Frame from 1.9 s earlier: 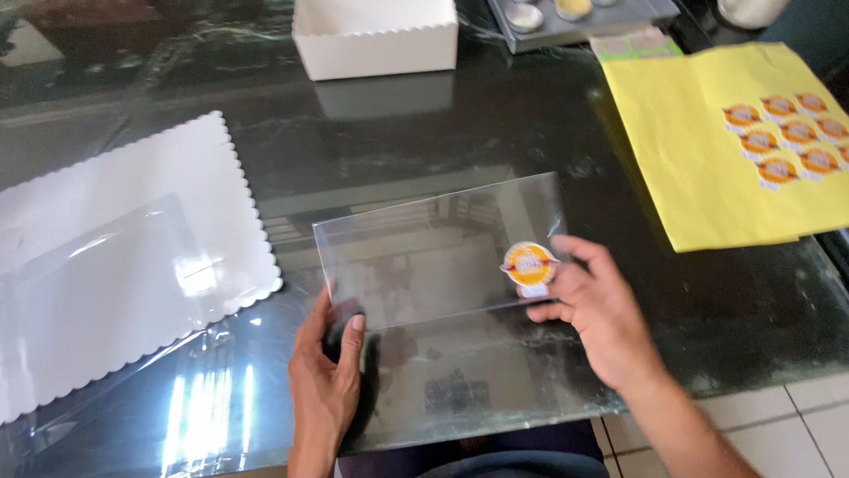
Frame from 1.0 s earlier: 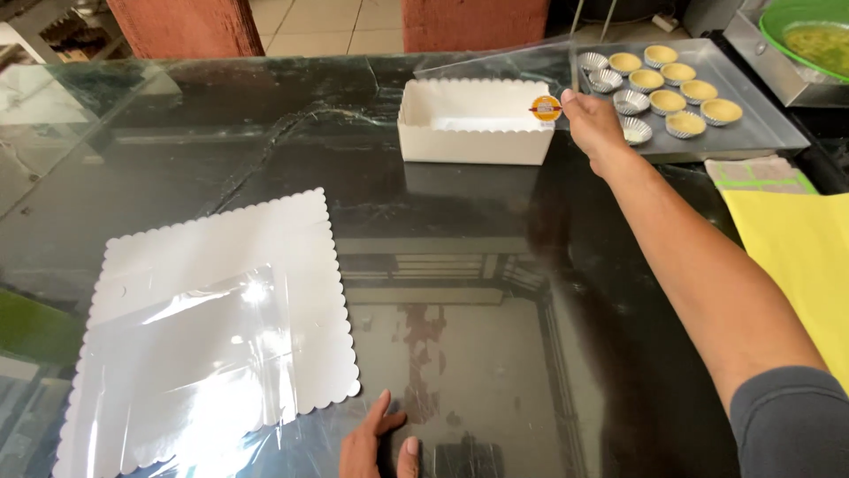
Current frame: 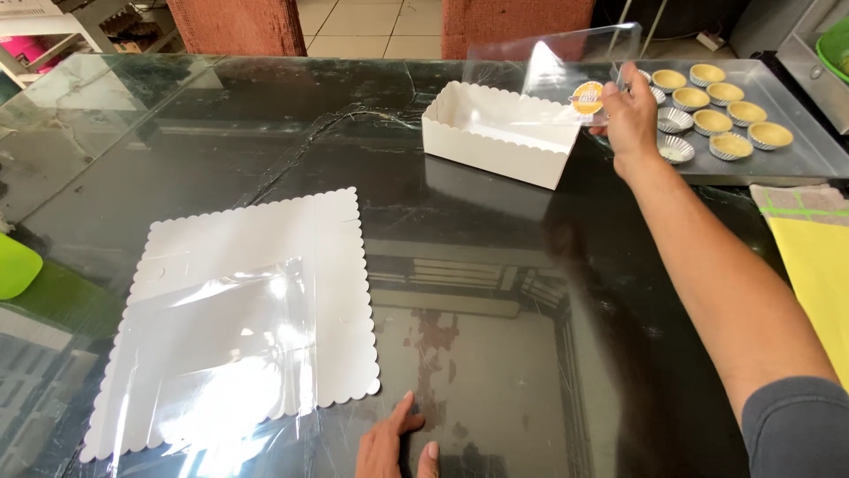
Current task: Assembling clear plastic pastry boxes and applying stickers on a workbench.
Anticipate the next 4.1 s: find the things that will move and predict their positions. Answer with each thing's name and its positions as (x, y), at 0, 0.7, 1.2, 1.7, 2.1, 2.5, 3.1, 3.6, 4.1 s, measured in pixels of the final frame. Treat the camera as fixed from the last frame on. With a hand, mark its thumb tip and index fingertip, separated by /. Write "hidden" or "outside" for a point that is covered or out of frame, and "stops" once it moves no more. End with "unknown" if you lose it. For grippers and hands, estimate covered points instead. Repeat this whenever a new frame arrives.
clear plastic lid with orange sticker: (549, 80) (531, 94) stops
clear plastic lid sheet: (215, 358) (215, 358) (215, 358) (210, 356) (313, 365) (569, 302) (624, 354) (640, 355) (646, 361)
left hand: (428, 448)/(405, 400) (426, 443)/(408, 400) (180, 388)/(129, 374) (212, 396)/(165, 384) (250, 380)/(203, 357) (477, 302)/(477, 297) (520, 328)/(529, 320) (531, 335)/(538, 325) (535, 341)/(543, 329)
right hand: (609, 87)/(625, 64) (592, 88)/(612, 66) (361, 252)/(353, 267) (290, 331)/(292, 320) (429, 294)/(415, 287) (666, 315)/(652, 317) (721, 253)/(767, 214) (653, 240)/(649, 240) (641, 255)/(639, 244)

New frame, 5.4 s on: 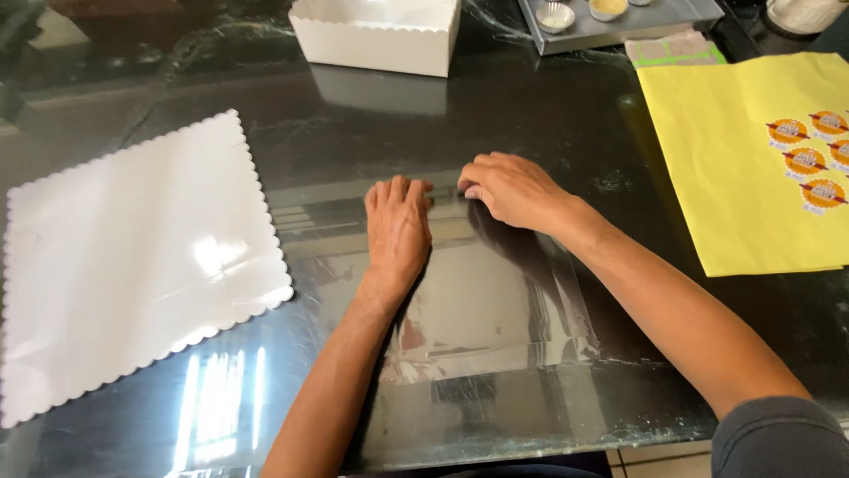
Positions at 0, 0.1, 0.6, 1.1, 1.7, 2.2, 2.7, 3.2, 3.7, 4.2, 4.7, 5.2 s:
left hand: (427, 201)/(429, 189) (422, 202)/(430, 188) (428, 202)/(429, 195) (431, 199)/(427, 194) (459, 234)/(433, 194) (456, 234)/(419, 191) (454, 244)/(423, 196) (455, 245)/(429, 195) (457, 248)/(429, 197) (460, 252)/(446, 198) (432, 231)/(428, 203) (444, 237)/(452, 195)
right hand: (471, 192)/(469, 189) (473, 192)/(476, 191) (478, 218)/(474, 179) (475, 222)/(488, 176) (483, 228)/(486, 186) (479, 236)/(485, 190) (481, 237)/(487, 192) (484, 234)/(488, 191) (485, 235)/(486, 196) (478, 230)/(475, 199) (472, 233)/(473, 196) (476, 224)/(483, 191)

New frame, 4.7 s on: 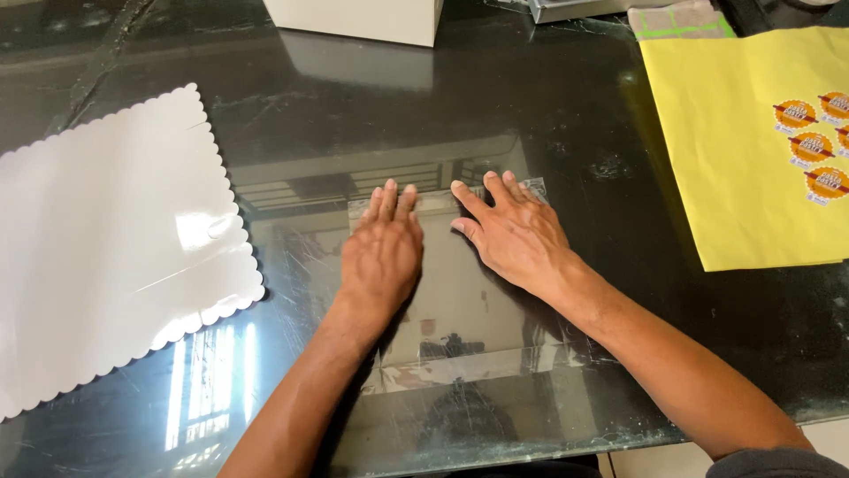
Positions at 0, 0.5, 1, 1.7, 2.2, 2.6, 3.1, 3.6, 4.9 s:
clear plastic lid sheet: (462, 284) (456, 281) (452, 285) (457, 229) (451, 263) (438, 280) stops
left hand: (415, 221)/(410, 189) (427, 229)/(437, 182) (414, 223)/(431, 180) (339, 178)/(344, 181) (280, 292)/(173, 271) (390, 219)/(399, 176) (396, 212)/(399, 182) (419, 239)/(394, 189) (409, 239)/(376, 193)
right hand: (458, 225)/(460, 184) (463, 215)/(470, 177) (501, 212)/(496, 181) (587, 165)/(566, 169) (524, 188)/(516, 192) (476, 191)/(474, 187) (457, 228)/(474, 170) (448, 241)/(470, 177) (448, 249)/(463, 184)

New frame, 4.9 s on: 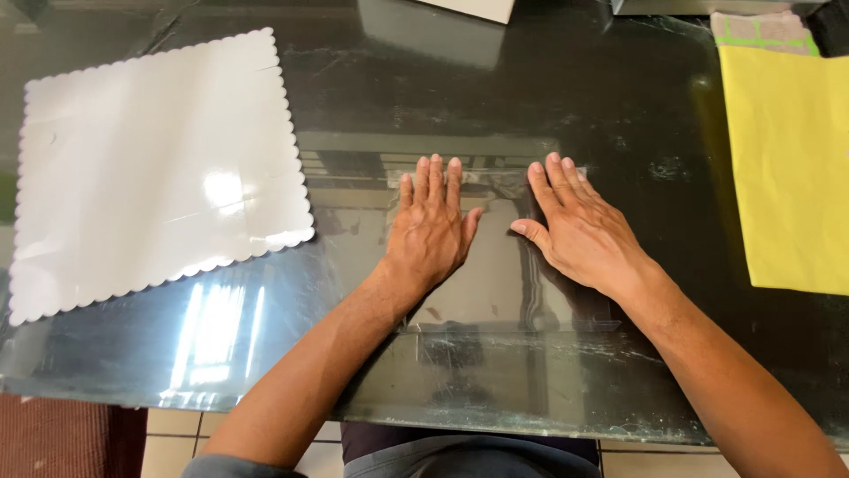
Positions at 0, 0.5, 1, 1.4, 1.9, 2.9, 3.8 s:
left hand: (477, 211)/(452, 162) (477, 213)/(457, 162) (480, 215)/(464, 166) (474, 216)/(473, 162) (457, 206)/(457, 163) (483, 173)/(481, 169) (428, 156)/(428, 137)
right hand: (516, 225)/(540, 165) (518, 224)/(542, 164) (520, 212)/(534, 170) (512, 203)/(513, 165) (501, 208)/(504, 162) (573, 173)/(613, 117) (552, 153)/(553, 152)

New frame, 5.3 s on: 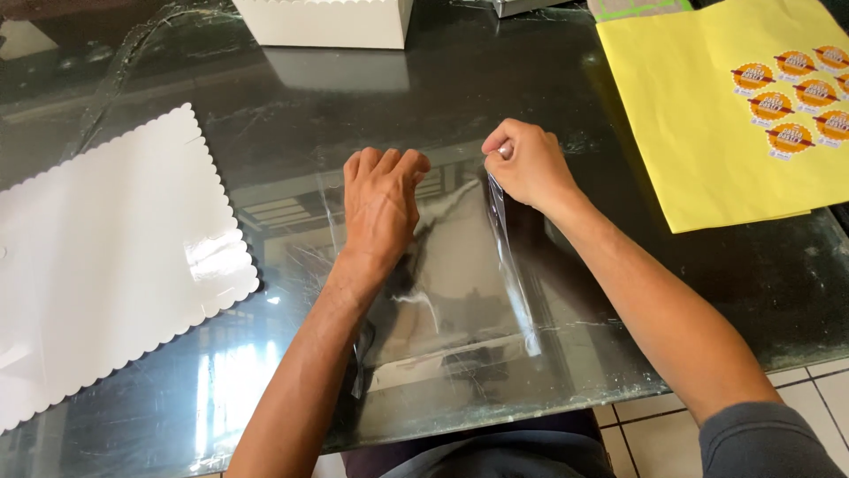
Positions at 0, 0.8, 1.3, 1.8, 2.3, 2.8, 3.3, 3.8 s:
clear plastic lid sheet: (427, 272) (444, 270) stops
left hand: (418, 173)/(421, 171) (409, 218)/(384, 168) (410, 214)/(399, 179) (419, 213)/(416, 177) (420, 215)/(418, 177) (427, 223)/(414, 180) stops
right hand: (493, 158)/(492, 151) (464, 173)/(459, 174) (471, 176)/(460, 178) (445, 223)/(455, 180) (437, 225)/(449, 174) (439, 227)/(448, 178) stops

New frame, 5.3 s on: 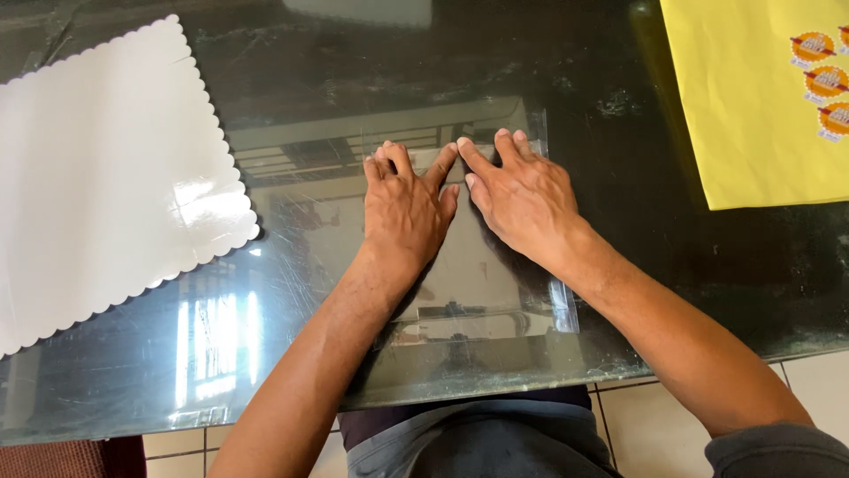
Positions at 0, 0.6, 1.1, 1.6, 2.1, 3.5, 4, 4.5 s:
left hand: (452, 188)/(447, 139) (456, 188)/(441, 139) (455, 187)/(441, 140) (453, 187)/(448, 138) (448, 181)/(460, 136) (546, 220)/(544, 152) (547, 217)/(540, 150) (546, 224)/(517, 137)
right hand: (470, 178)/(466, 141) (469, 182)/(492, 137) (480, 187)/(505, 139) (485, 181)/(518, 140) (496, 175)/(508, 141) (538, 116)/(524, 98) (564, 147)/(539, 128) (564, 155)/(536, 130)

